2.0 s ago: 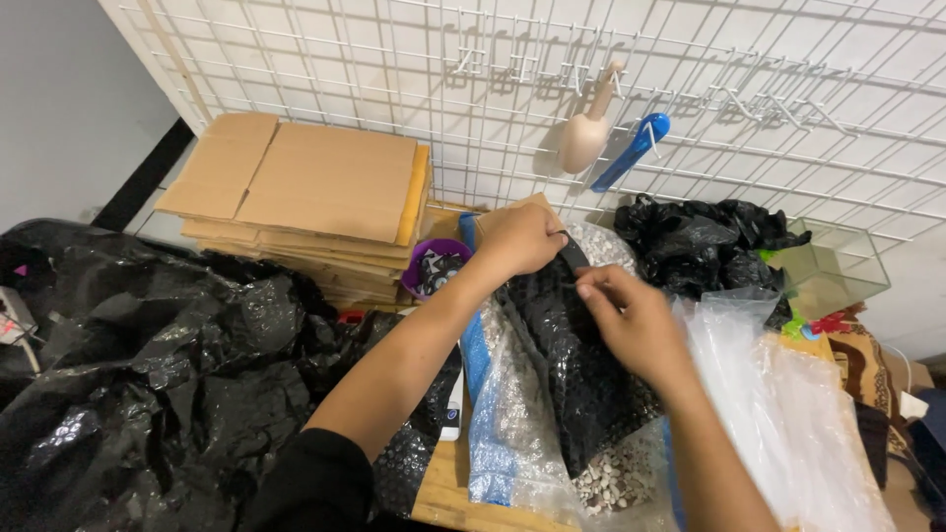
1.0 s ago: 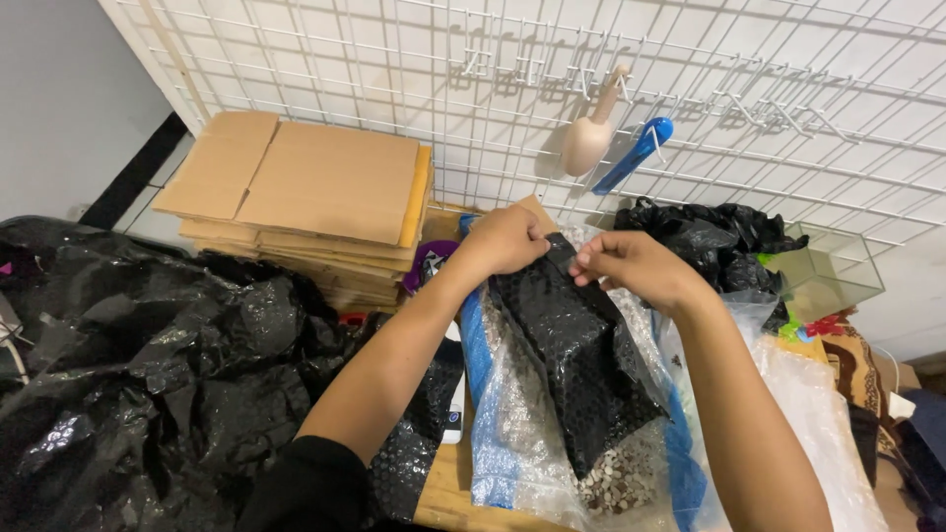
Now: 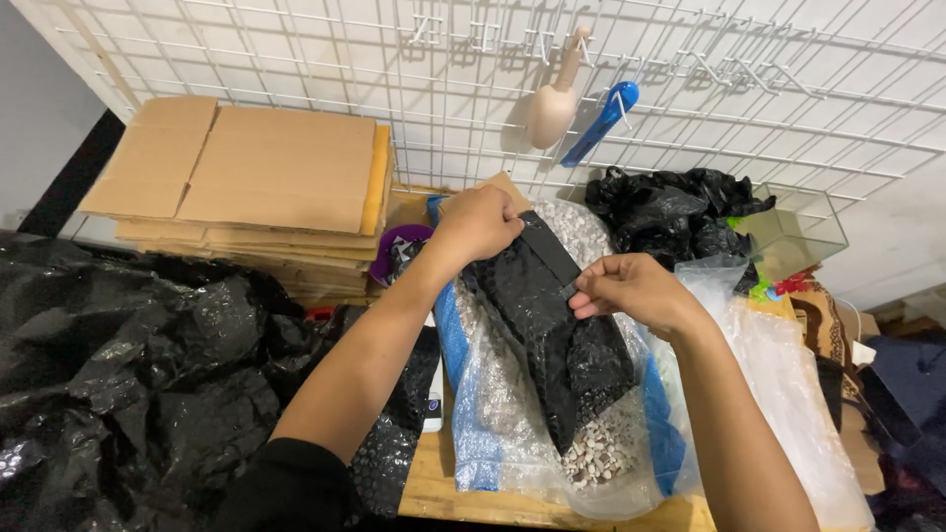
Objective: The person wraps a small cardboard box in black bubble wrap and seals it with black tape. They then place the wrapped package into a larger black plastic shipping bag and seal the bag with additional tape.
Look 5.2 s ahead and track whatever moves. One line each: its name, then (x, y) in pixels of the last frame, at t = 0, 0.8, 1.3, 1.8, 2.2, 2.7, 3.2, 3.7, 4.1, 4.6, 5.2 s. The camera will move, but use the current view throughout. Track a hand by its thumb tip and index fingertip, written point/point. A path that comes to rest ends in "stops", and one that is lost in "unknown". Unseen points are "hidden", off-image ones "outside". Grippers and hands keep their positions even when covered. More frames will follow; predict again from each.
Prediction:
large black bubble wrap sheet: (148, 387) (148, 387) (148, 387) (148, 387) (148, 387) (148, 387) (148, 387) (173, 414) (179, 425) (122, 435) (112, 442)
left hand: (516, 219)/(507, 233) (518, 222)/(508, 233) (519, 225)/(509, 232) (519, 225)/(511, 228) (517, 227)/(506, 224) (519, 229)/(506, 217) (519, 228)/(512, 222) (440, 368)/(417, 325) (403, 359)/(405, 339) (278, 351)/(237, 383) (308, 360)/(316, 370)
right hand: (578, 283)/(577, 291) (569, 301)/(575, 299) (571, 290)/(590, 294) (575, 283)/(583, 279) (581, 278)/(583, 277) (567, 274)/(572, 262) (576, 270)/(567, 251) (520, 343)/(535, 293) (417, 373)/(416, 349) (309, 452)/(310, 407) (293, 479)/(287, 441)

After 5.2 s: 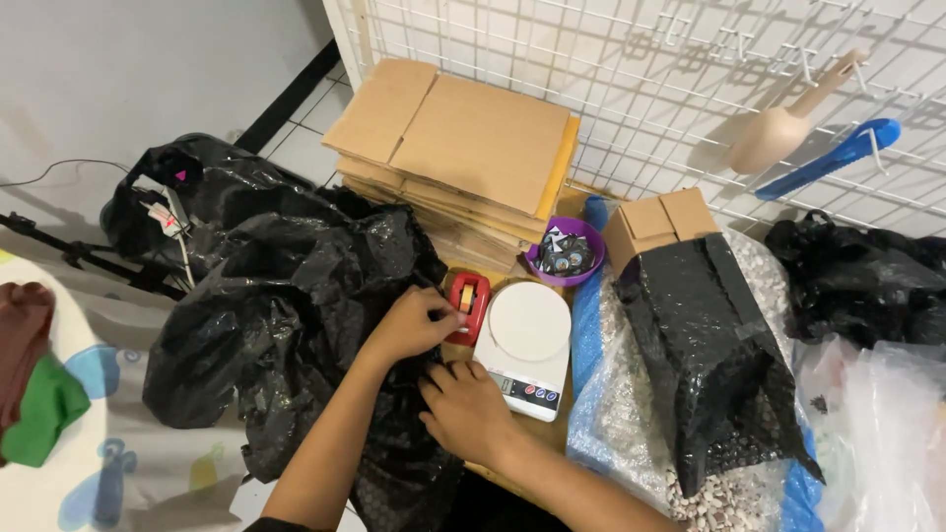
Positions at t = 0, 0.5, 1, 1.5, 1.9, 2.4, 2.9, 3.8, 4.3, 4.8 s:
clear tape strip: hidden hidden hidden hidden hidden (461, 336) (524, 343) (683, 326) (765, 345) (775, 288)
left hand: (458, 317)/(461, 327) (460, 317)/(461, 321) (460, 318)/(460, 326) (456, 334)/(456, 338) (455, 340)/(454, 340) (453, 344)/(455, 344) (509, 359)/(509, 352) (523, 311)/(539, 282) (767, 356)/(765, 338) (762, 268)/(756, 267)
right hand: (420, 414)/(422, 380) (452, 354)/(460, 345) (466, 343)/(481, 339) (468, 344)/(480, 335) (468, 343)/(480, 335) (471, 343)/(480, 334) (527, 361)/(524, 337) (689, 329)/(687, 325) (774, 345)/(763, 347) (796, 299)/(835, 274)

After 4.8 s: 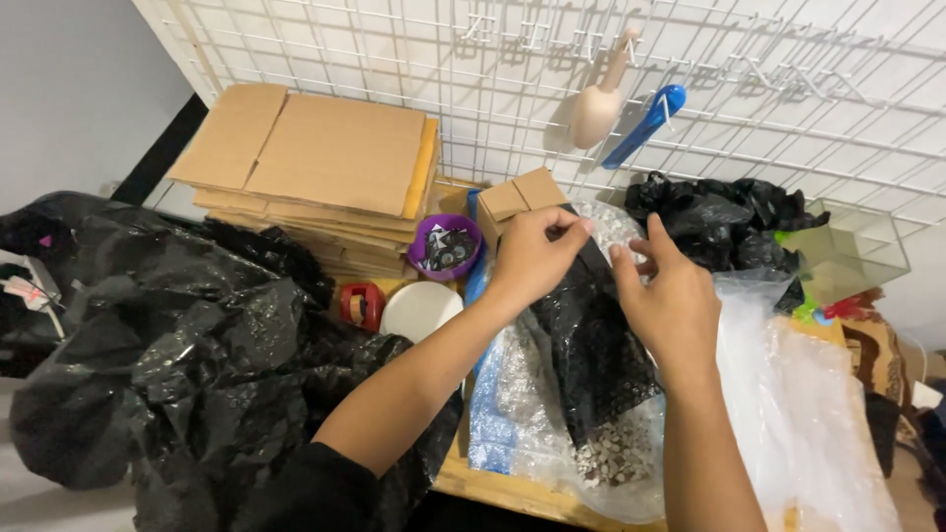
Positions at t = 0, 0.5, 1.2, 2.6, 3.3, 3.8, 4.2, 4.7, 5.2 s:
small cardboard box: (538, 220) (538, 220) (538, 220) (538, 220) (548, 224) (555, 222) stops
small black bubble wrap piece: (588, 332) (582, 325) (579, 325) (577, 310) (541, 303) (544, 290) stops
left hand: (590, 226)/(588, 226) (565, 227)/(568, 226) (566, 226)/(554, 230) (547, 226)/(519, 233) (547, 274)/(502, 234) (548, 290)/(503, 262) (546, 306)/(500, 267) (519, 332)/(492, 296) (510, 328)/(501, 337)
right hand: (615, 247)/(647, 220) (582, 294)/(590, 268) (578, 302)/(590, 268) (578, 298)/(589, 267) (599, 291)/(595, 264) (595, 299)/(598, 280) (569, 317)/(595, 288) (569, 354)/(596, 339) (564, 354)/(568, 352)

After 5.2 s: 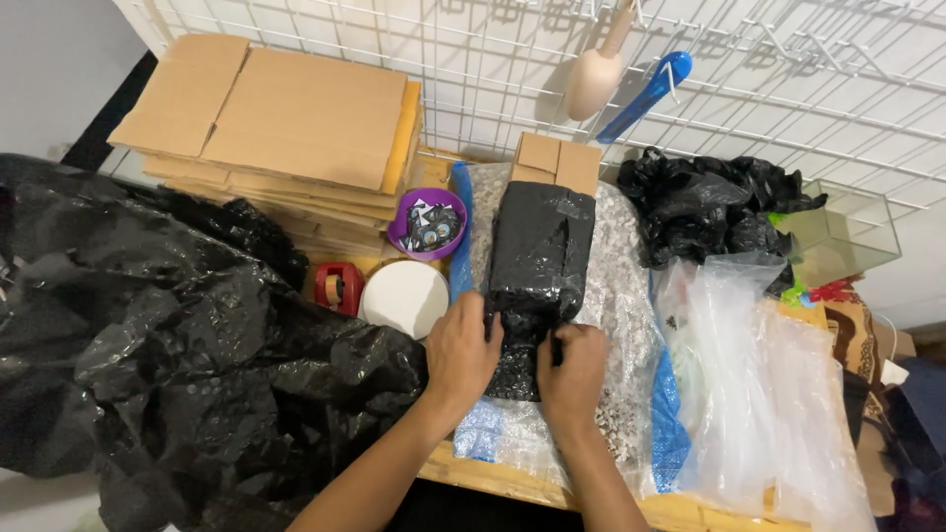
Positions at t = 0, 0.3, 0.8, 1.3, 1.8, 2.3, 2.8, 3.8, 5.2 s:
small black bubble wrap piece: (538, 278) (539, 271) (546, 270) (548, 260) (554, 252) (553, 241) (552, 240) stops
left hand: (495, 312)/(486, 322) (503, 330)/(502, 311) (480, 341)/(516, 325) (524, 323)/(532, 320) (528, 316)/(530, 311) (546, 297)/(552, 286) (551, 277)/(545, 276) (538, 266)/(531, 264) (525, 265)/(524, 264)
right hand: (550, 339)/(555, 337) (528, 354)/(538, 325) (541, 374)/(540, 338) (565, 342)/(554, 326) (565, 327)/(567, 318) (574, 292)/(572, 295) (571, 279)/(574, 285) (572, 267)/(577, 276) (575, 265)/(577, 281)

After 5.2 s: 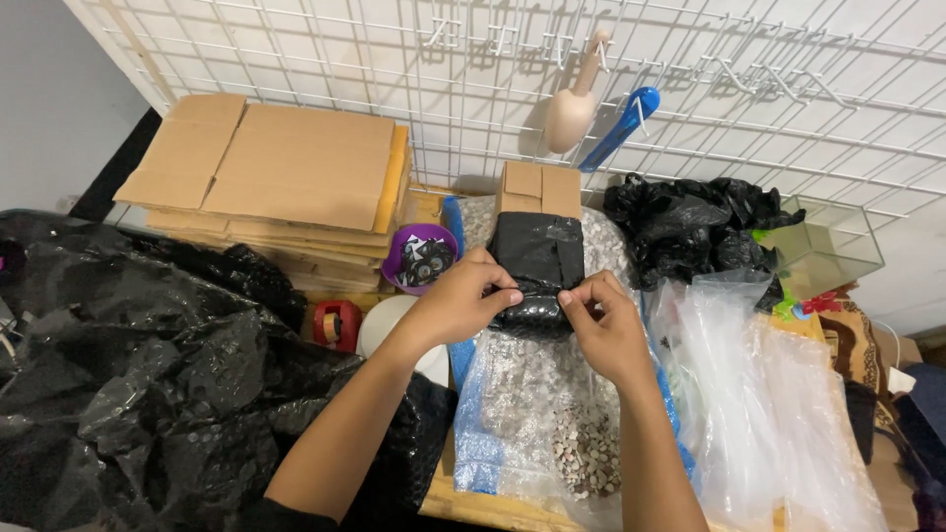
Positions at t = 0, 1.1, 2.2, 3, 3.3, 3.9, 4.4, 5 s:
left hand: (516, 295)/(515, 294) (518, 290)/(506, 289) (528, 298)/(525, 292) (521, 288)/(527, 266) (520, 287)/(527, 264) (511, 283)/(526, 262) stops
right hand: (565, 292)/(568, 307) (559, 293)/(573, 297) (563, 286)/(563, 265) (555, 294)/(557, 259) (553, 292)/(559, 256) (565, 290)/(559, 258) (500, 346)/(507, 318) (499, 338)/(507, 295)

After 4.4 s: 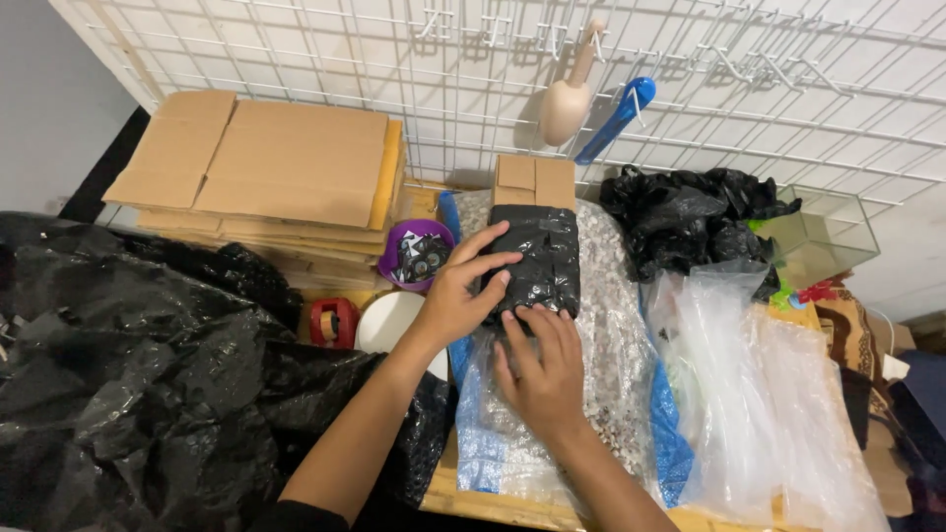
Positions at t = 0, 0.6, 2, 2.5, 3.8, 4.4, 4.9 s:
small black bubble wrap piece: (534, 265) (538, 260) (533, 284) stops
clear tape strip: hidden hidden hidden hidden (330, 362) (465, 338) (533, 356)
left hand: (504, 273)/(522, 253) (507, 273)/(523, 250) (325, 356)/(319, 355) (329, 342)/(336, 345) (334, 369)/(339, 369) (455, 350)/(467, 344) (523, 351)/(536, 353)
right hand: (497, 341)/(504, 313) (496, 333)/(503, 290) (354, 365)/(351, 351) (350, 368)/(354, 356) (352, 367)/(347, 349) (473, 343)/(470, 326) (537, 362)/(539, 357)

